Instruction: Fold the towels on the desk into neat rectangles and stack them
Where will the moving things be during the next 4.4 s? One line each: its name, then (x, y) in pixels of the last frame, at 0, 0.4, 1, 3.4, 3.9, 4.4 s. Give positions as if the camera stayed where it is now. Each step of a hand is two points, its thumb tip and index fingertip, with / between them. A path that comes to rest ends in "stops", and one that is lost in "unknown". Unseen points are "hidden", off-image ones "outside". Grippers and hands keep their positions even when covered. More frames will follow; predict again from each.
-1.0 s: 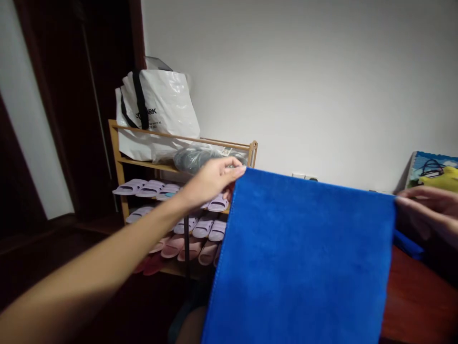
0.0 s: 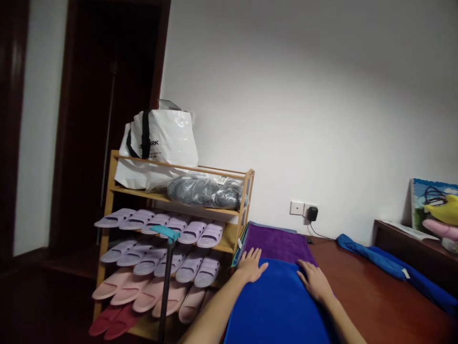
blue towel: (278, 306) (282, 320) outside (310, 292) (302, 314) (282, 296)
left hand: (267, 259)/(262, 247) (268, 265)/(262, 254) (257, 341)/(256, 301) (238, 190)/(237, 197) (247, 200)/(246, 209) (259, 228)/(257, 235)
right hand: (303, 268)/(301, 259) (303, 277)/(302, 266) outside/(318, 324) unknown

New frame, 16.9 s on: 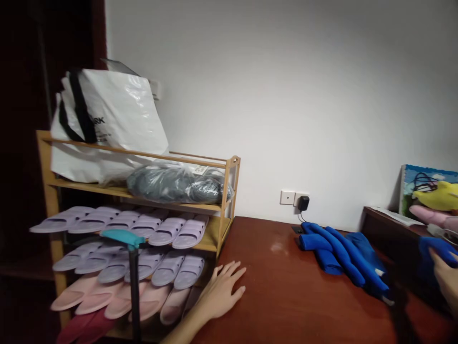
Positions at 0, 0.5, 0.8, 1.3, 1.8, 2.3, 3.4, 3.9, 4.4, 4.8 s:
blue towel with white tag: hidden (386, 268) (360, 255) (318, 234) (337, 245) (288, 333) outside outside outside outside
left hand: (243, 289)/(247, 270) (243, 290)/(247, 270) (243, 290)/(246, 271) (243, 290)/(246, 271) (244, 289)/(248, 271) (241, 290)/(246, 275) outside outside outside outside/(241, 342)

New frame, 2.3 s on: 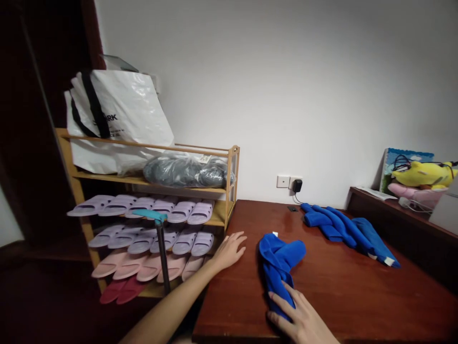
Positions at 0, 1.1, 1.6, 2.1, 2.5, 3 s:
blue towel with white tag: (279, 268) (254, 291) (265, 281) (293, 286) (280, 287) (300, 295)
left hand: (245, 249)/(248, 240) (231, 320)/(238, 325) (252, 307)/(259, 289) (259, 324)/(266, 289) (238, 302)/(247, 275) (236, 283)/(245, 266)
right hand: (284, 334)/(268, 317) (273, 308)/(267, 306) (263, 319)/(259, 300) (353, 290)/(348, 283) (293, 293)/(290, 270) unknown

